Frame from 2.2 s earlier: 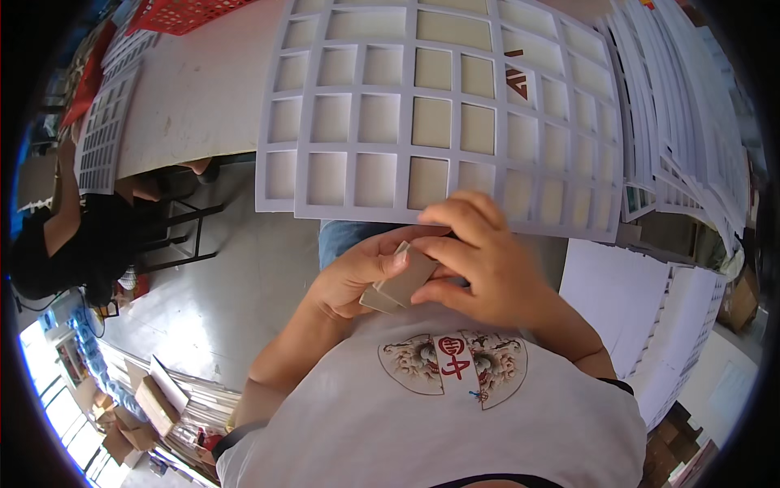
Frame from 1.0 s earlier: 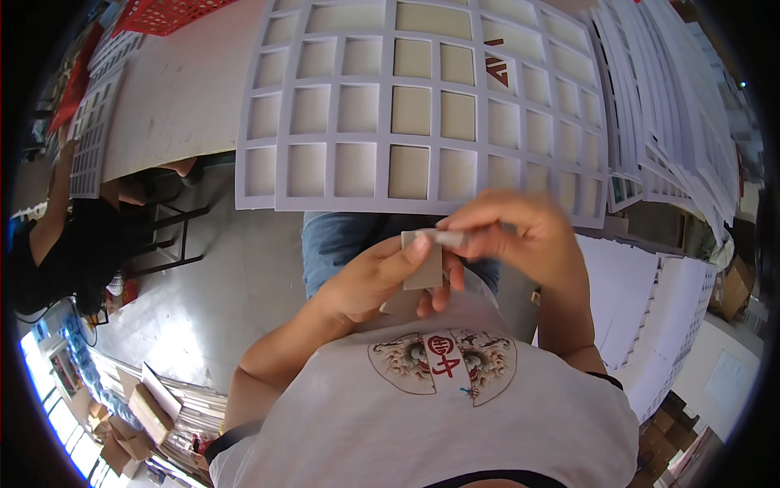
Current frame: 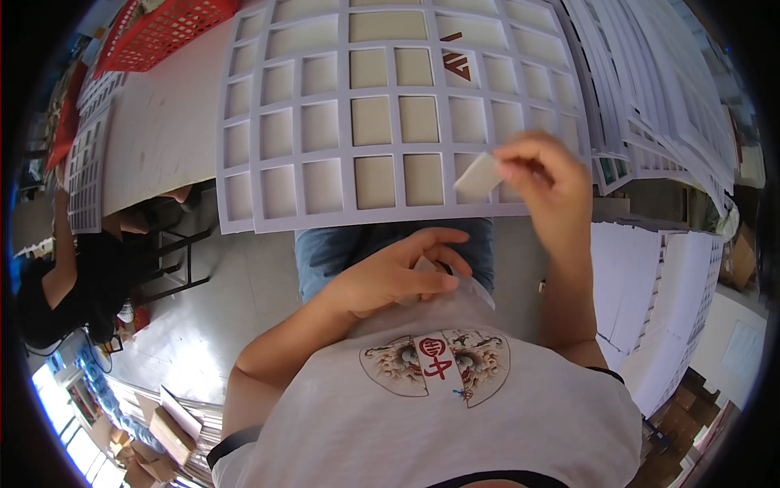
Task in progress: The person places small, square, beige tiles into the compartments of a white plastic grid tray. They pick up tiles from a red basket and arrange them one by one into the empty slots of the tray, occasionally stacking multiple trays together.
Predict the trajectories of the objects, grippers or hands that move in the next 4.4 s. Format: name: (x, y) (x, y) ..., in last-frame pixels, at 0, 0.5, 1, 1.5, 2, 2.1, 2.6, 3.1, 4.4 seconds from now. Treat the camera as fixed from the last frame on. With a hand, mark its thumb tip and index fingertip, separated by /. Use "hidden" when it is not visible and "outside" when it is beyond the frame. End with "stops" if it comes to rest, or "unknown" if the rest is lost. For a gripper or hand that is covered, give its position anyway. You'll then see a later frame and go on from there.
stack of white grid trays with red logo: (402, 100) (402, 100) (402, 100) (402, 100) (402, 92) (388, 76) (394, 61) stops
small beige tile: (479, 177) (471, 180) (466, 145) stops
small beige tile: (425, 265) (438, 257) (519, 170) (507, 192) (494, 171) (491, 166) (476, 144) stops
handful of beige tiles: hidden hidden hidden hidden hidden hidden outside (500, 95) (490, 204)
left hand: (450, 285)/(467, 242) (443, 255)/(457, 224) (420, 121)/(432, 95) outside outside outside outside (509, 103)/(504, 72) (504, 221)/(503, 191)
right hand: (505, 167)/(503, 158) (482, 178)/(476, 167) (535, 172)/(536, 160) (516, 190)/(511, 169) (478, 187)/(488, 171) (462, 168)/(472, 152) (487, 143)/(496, 124) (516, 127)/(524, 85) (530, 170)/(530, 160)

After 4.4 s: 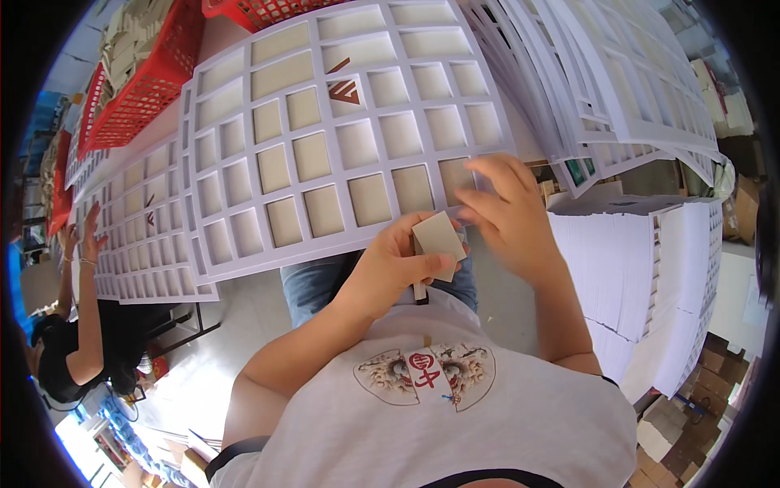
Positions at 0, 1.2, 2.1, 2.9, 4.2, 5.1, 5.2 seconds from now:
stack of white grid trays with red logo: (335, 122) (335, 122) (324, 117) (216, 80) (147, 35) (676, 291) (675, 285)
small beige tile: (323, 210) (323, 210) (328, 206) (241, 200) hidden (654, 293) (658, 287)
small beige tile: (369, 199) (369, 199) (373, 196) (288, 169) hidden (651, 313) (654, 306)
small beige tile: (412, 189) (412, 189) (412, 190) (324, 141) hidden (646, 331) (649, 324)
small beige tile: (456, 181) (458, 184) (463, 182) (406, 117) hidden (633, 346) (635, 338)
small beige tile: hidden (495, 179) (501, 179) (467, 100) hidden (646, 364) (646, 357)
handful of beige tiles: (436, 244) outside hidden hidden hidden hidden hidden
left hand: (451, 260)/(451, 227) outside (194, 197)/(222, 190) (131, 252)/(136, 220) (50, 146)/(78, 116) (700, 225)/(675, 218) (695, 218)/(670, 212)
right hand: (474, 201)/(471, 192) (512, 162)/(507, 154) (505, 112)/(484, 115) (481, 33)/(466, 7) (568, 335)/outside (675, 357)/(669, 341) (678, 350)/(669, 334)

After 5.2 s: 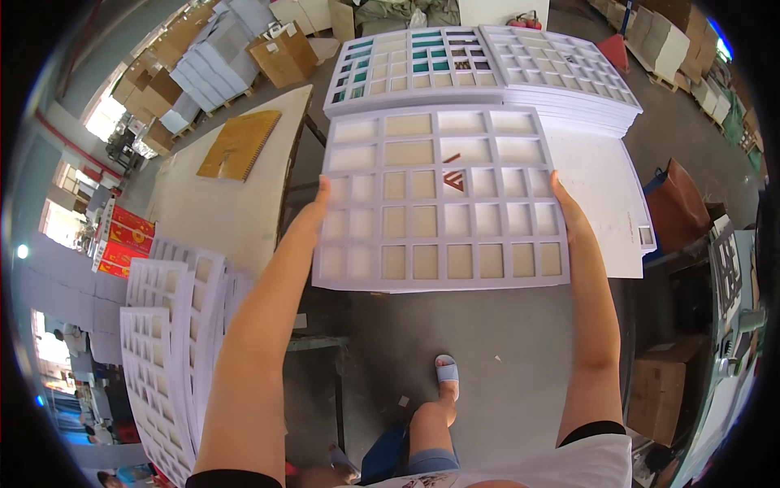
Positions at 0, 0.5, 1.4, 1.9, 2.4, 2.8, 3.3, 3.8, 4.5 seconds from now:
stack of white grid trays with red logo: (439, 195) (442, 185) (425, 180) (417, 179) stops
stack of white grid trays with red logo: (156, 378) (156, 378) (156, 378) (156, 378) (156, 378) (173, 395) (172, 350) (105, 343) (128, 349)
small beige tile: (425, 262) (425, 241) (400, 239) hidden hidden hidden hidden hidden hidden
small beige tile: (459, 261) (456, 242) (425, 243) hidden hidden hidden hidden hidden hidden
small beige tile: (491, 261) (485, 243) (451, 246) hidden hidden hidden hidden hidden hidden
small beige tile: (523, 260) (516, 243) (480, 247) hidden hidden hidden hidden hidden hidden
small beige tile: (550, 259) (543, 247) (500, 255) hidden hidden hidden hidden hidden hidden
left hand: (326, 174)/(343, 198) (337, 166)/(352, 192) (322, 169)/(334, 190) (299, 179)/(298, 178) outside (167, 472)/(175, 453) (147, 434)/(162, 415) (122, 459)/(131, 448) (152, 485)/(147, 470)
right hand: (556, 170)/(532, 176) (545, 160)/(525, 177) (515, 160)/(512, 195) (537, 150)/(539, 162) (240, 191)/(255, 206) (181, 215)/(219, 221) (157, 256)/(183, 266) (89, 248)/(107, 238) (171, 254)/(163, 240)

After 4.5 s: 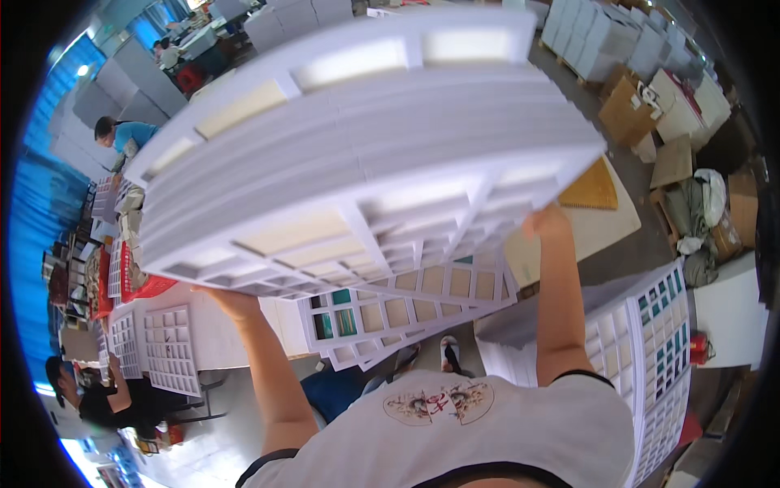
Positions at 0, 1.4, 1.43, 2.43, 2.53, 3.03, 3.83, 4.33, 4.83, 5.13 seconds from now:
stack of white grid trays with red logo: (360, 183) outside outside (581, 468) (581, 467) (588, 478) (589, 478) (605, 453) stops
stack of white grid trays with light teal squares: (445, 283) (445, 283) (445, 283) (445, 283) (445, 283) (445, 283) (445, 283) (445, 283) (401, 234) (387, 255)
left hand: (195, 285)/(200, 249) (602, 456)/(587, 451) (600, 460)/(585, 456) (539, 485)/(535, 478) (532, 481)/(528, 477) (548, 474)/(534, 464) (538, 468)/(532, 466) (254, 354)/(246, 350) (312, 258)/(301, 254) (301, 309)/(286, 298)
right hand: (513, 229)/(507, 182) outside outside outside outside outside outside (610, 432)/(620, 419) (483, 254)/(501, 238) (488, 254)/(508, 238)

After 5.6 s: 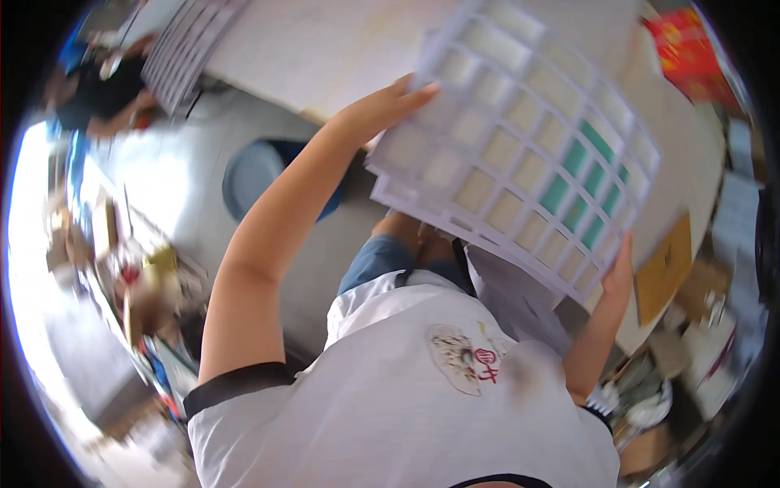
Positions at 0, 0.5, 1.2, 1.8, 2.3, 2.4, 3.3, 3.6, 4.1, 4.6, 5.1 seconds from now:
stack of white grid trays with light teal squares: (530, 152) (513, 141) (549, 124) (541, 115) (531, 95) (518, 95) (532, 64) (664, 175) (584, 457) (558, 446) (558, 439)
left hand: (437, 91)/(421, 82) (417, 63)/(441, 81) (418, 44)/(439, 68) (355, 42)/(397, 60) (318, 37)/(345, 21) (325, 38)/(353, 25) (365, 18)/(386, 13) outside (670, 426)/(658, 414) (618, 432)/(610, 419) (616, 423)/(605, 412)
right hand: (628, 228)/(612, 218) (629, 211)/(613, 204) (631, 224)/(615, 206) (630, 226)/(628, 201) (609, 241)/(622, 197) (608, 234)/(616, 196) (616, 232)/(646, 173) (652, 390)/(697, 336) outside (532, 484)/(534, 468) (530, 480)/(531, 465)

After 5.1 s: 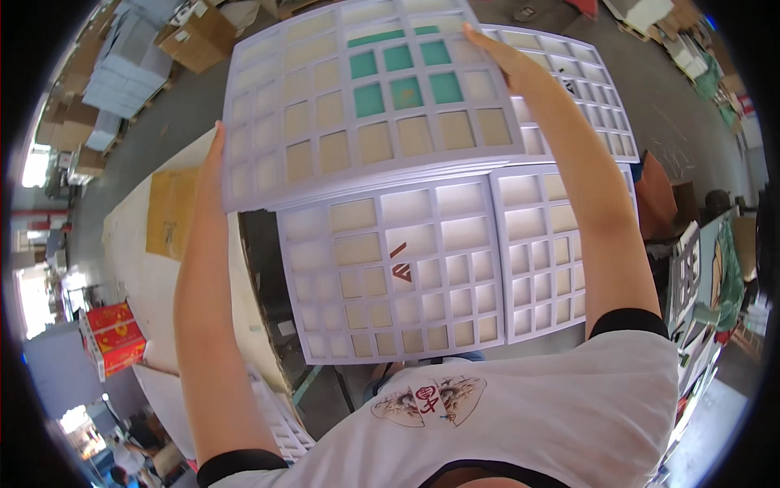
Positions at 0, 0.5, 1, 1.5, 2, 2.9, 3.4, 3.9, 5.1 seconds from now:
stack of white grid trays with light teal squares: (360, 98) (349, 100) (346, 86) stops
stack of white grid trays with green and black squares: (280, 429) (280, 429) (280, 429) (265, 413) (223, 458) (255, 452) (240, 450) (198, 444) (572, 83)
left hand: (221, 121)/(252, 120) (228, 119)/(256, 121) (200, 392)/(198, 388) (297, 459)/(311, 448) outside outside outside/(264, 484) (229, 478)/(226, 476) (525, 162)/(484, 152)
right hand: (465, 27)/(451, 48) (473, 33)/(472, 53) (254, 281)/(243, 266) (228, 378)/(233, 356) (204, 416)/(190, 389) (251, 401)/(234, 395) (248, 409)/(231, 404) (242, 452)/(208, 425) (646, 102)/(628, 100)

